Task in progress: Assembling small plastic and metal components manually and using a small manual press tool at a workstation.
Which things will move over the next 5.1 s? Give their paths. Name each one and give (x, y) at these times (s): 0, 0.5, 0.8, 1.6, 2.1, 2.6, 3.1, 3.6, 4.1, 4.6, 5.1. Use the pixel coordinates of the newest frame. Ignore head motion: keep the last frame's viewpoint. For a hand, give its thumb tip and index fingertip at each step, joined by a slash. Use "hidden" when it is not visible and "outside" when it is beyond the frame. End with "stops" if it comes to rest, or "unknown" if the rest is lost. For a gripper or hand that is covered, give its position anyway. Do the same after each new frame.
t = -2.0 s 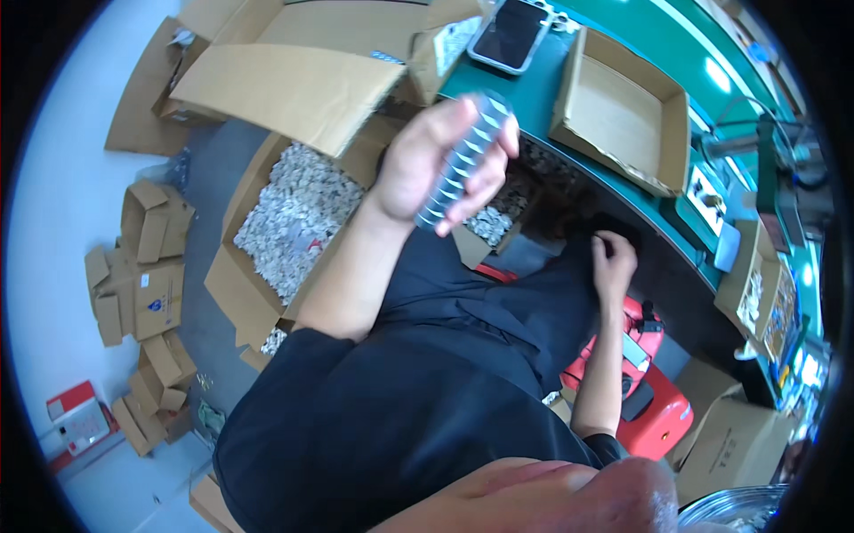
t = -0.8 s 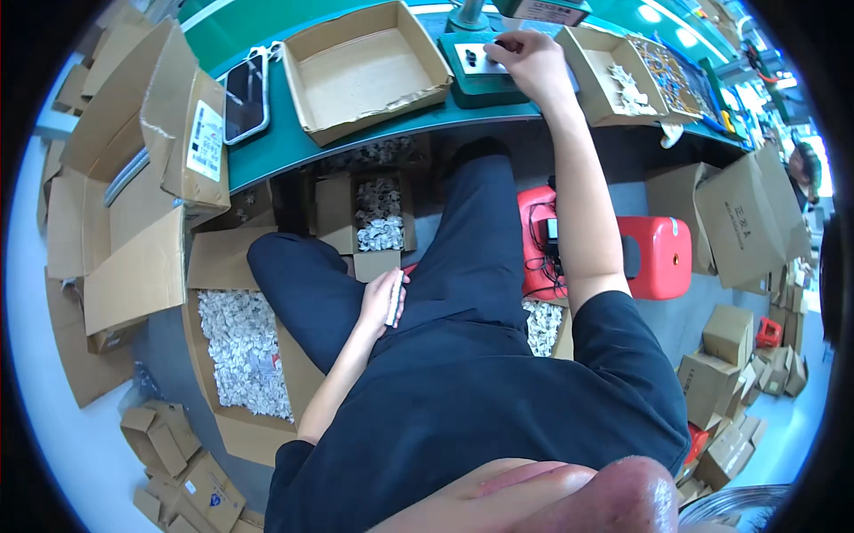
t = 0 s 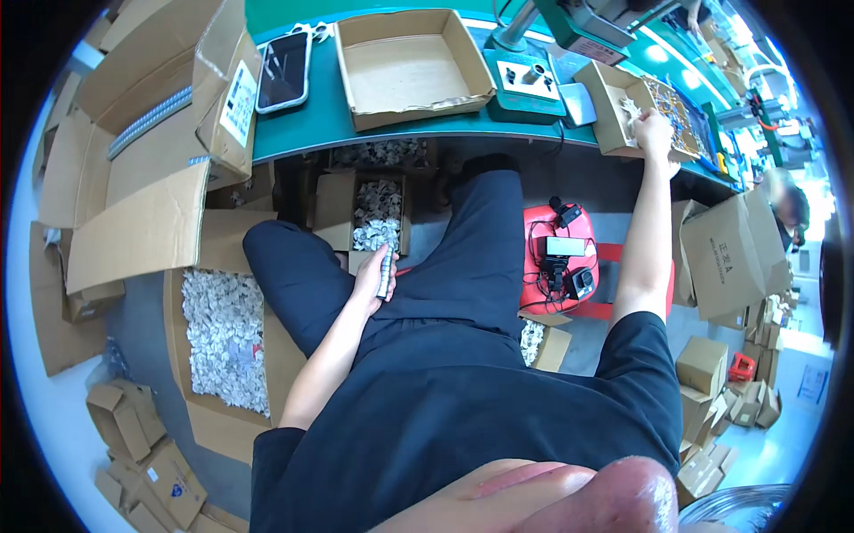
stack of metal rings: (386, 272) (383, 272) (384, 270) (385, 269) (384, 268) (383, 266) (384, 272) (369, 266) (369, 256) (375, 267) (373, 271)
white plastic impeller: hidden (635, 94) (560, 71) (544, 73) (544, 73) (541, 70) (465, 85) hidden hidden hidden hidden
metal ring: hidden hidden hidden hidden hidden hidden hidden (383, 237) (490, 165) (515, 184) (511, 200)
right hand: (630, 118)/(640, 118) (625, 93)/(634, 91) (568, 61)/(558, 62) (539, 61)/(544, 73) (571, 49)/(562, 55) (553, 65)/(545, 58) (455, 97)/(471, 72) (385, 247)/(377, 232) (488, 161)/(480, 157) (520, 181)/(512, 178) (514, 199)/(507, 194)

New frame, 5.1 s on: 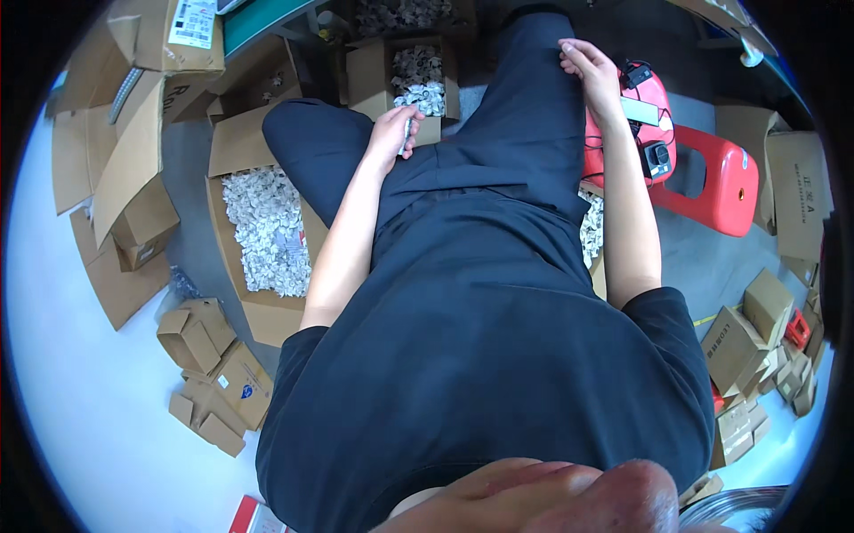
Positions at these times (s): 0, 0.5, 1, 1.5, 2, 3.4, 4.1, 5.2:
stack of metal rings: (406, 133) (418, 132) (421, 130) (424, 129) (427, 127) (416, 121) hidden hidden
metal ring: (564, 48) (559, 53) (555, 46) (482, 61) (443, 95) hidden hidden hidden
left hand: (413, 107)/(421, 119) (423, 104)/(430, 115) (422, 103)/(430, 113) (423, 98)/(433, 109) (430, 89)/(445, 112) (418, 92)/(434, 106) (311, 39)/(322, 41) (232, 88)/(241, 90)
right hand: (567, 47)/(559, 43) (565, 53)/(555, 50) (557, 43)/(553, 41) (476, 67)/(476, 60) (446, 100)/(442, 87) (495, 20)/(494, 13) (483, 42)/(446, 45) (376, 63)/(351, 72)

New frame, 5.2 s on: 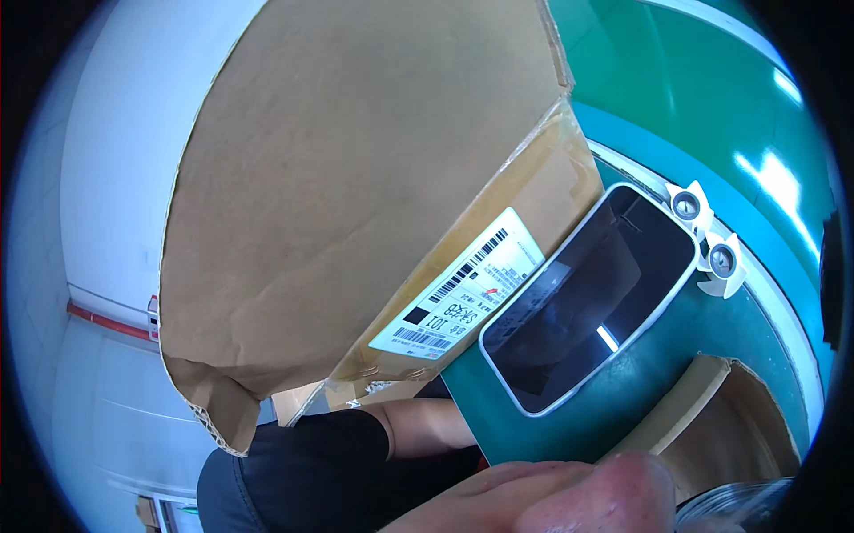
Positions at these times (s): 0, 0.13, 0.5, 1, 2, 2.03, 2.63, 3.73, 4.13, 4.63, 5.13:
stack of metal rings: hidden hidden hidden (580, 411) hidden hidden (402, 532) outside outside (458, 502) (469, 493)
metal ring: hidden hidden hidden hidden (544, 512) (541, 517) outside outside outside outside outside
left hand: (501, 230)/(505, 239) (507, 239)/(512, 249) (569, 320)/(569, 332) (603, 397)/(603, 413) (533, 481)/(531, 490) (530, 485)/(530, 495) (406, 526)/outside outside outside (480, 500)/(467, 512) (490, 488)/(480, 504)
right hand: (603, 356)/(578, 344) (606, 366)/(582, 354) (627, 467)/(611, 446) (599, 445)/(601, 446) (548, 503)/(563, 494) (546, 509)/(561, 500) outside outside outside outside outside

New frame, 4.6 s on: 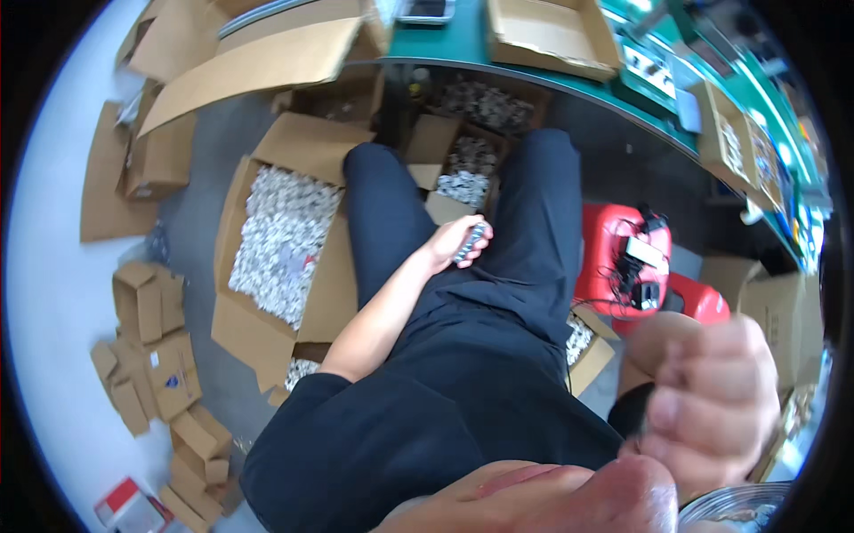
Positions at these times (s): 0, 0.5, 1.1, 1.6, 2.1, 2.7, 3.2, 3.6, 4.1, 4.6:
stack of metal rings: (468, 243) (465, 236) (471, 231) (468, 225) (478, 229) (477, 244) (480, 236) (483, 231) (483, 230) hidden
metal ring: (588, 223) (657, 378) (656, 62) stops
white plastic impeller: hidden hidden hidden hidden hidden hidden hidden hidden (728, 109) (671, 55)
left hand: (478, 218)/(483, 238) (472, 210)/(481, 231) (476, 206)/(488, 224) (466, 196)/(484, 216) (479, 203)/(493, 229) (482, 208)/(488, 242) (490, 207)/(492, 236) (493, 202)/(495, 230) (494, 203)/(495, 230) unknown
right hand: (638, 466)/(662, 450) (657, 411)/(687, 380) (628, 94)/(627, 86) (486, 206)/(480, 197) (498, 217)/(495, 205) (491, 230)/(489, 216) (737, 132)/(738, 122) (716, 157)/(712, 149) (731, 109)/(728, 104) (665, 66)/(671, 58)

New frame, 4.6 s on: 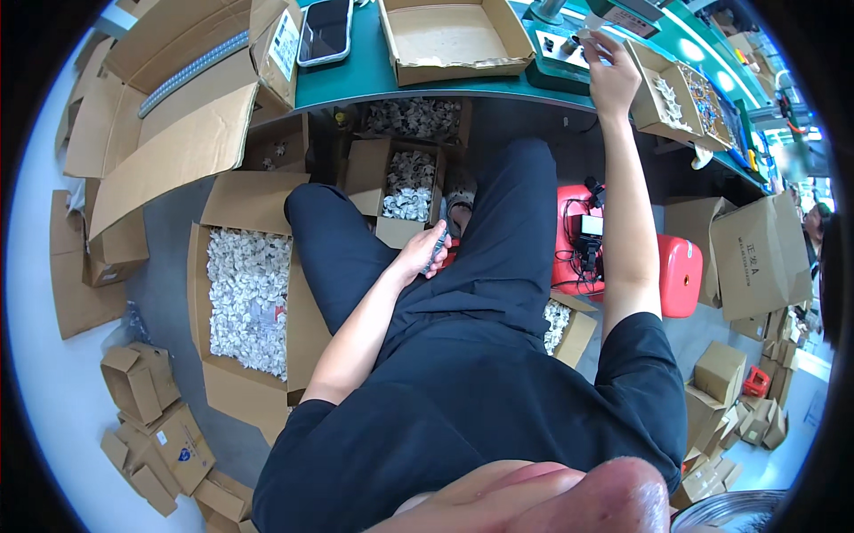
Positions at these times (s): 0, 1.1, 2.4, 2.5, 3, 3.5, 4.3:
stack of metal rings: hidden (442, 247) (440, 250) (441, 242) (431, 245) (427, 246) (422, 225)
white plastic impeller: (591, 27) (579, 36) (590, 38) (575, 56) (455, 52) stops
right hand: (585, 41)/(591, 31) (575, 44)/(570, 34) (577, 45)/(589, 31) (563, 47)/(580, 31) (448, 201)/(440, 188) (441, 218)/(427, 212) (448, 63)/(420, 57)

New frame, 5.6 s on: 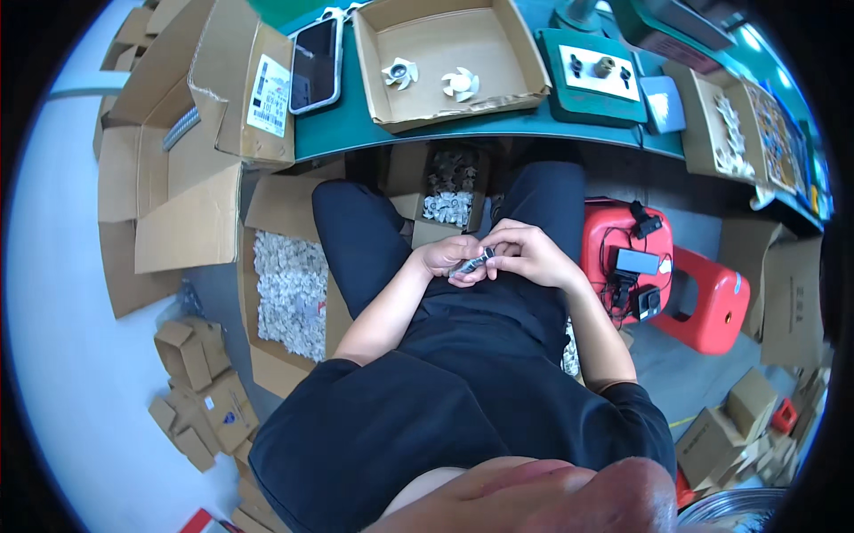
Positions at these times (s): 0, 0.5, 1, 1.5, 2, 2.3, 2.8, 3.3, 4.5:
stack of metal rings: (471, 264) (404, 294) (329, 321) (333, 255) (338, 237) stops
metal ring: (488, 252) (471, 238) (556, 195) (606, 76) stops
white plastic impeller: hidden hidden hidden hidden hidden (705, 110) (707, 98) (699, 102) (620, 68)
left hand: (478, 247)/(486, 277) (407, 274)/(425, 297) (314, 300)/(332, 297) (328, 226)/(349, 238) (340, 208)/(355, 222) (340, 210)/(354, 224) (337, 210)/(352, 224) stops
right hand: (489, 260)/(481, 247) (479, 249)/(470, 232) (566, 192)/(564, 179) (602, 71)/(614, 70) (679, 79)/(678, 74) (697, 111)/(702, 111) (707, 103)/(714, 99) (692, 100)/(702, 97) (617, 79)/(629, 65)

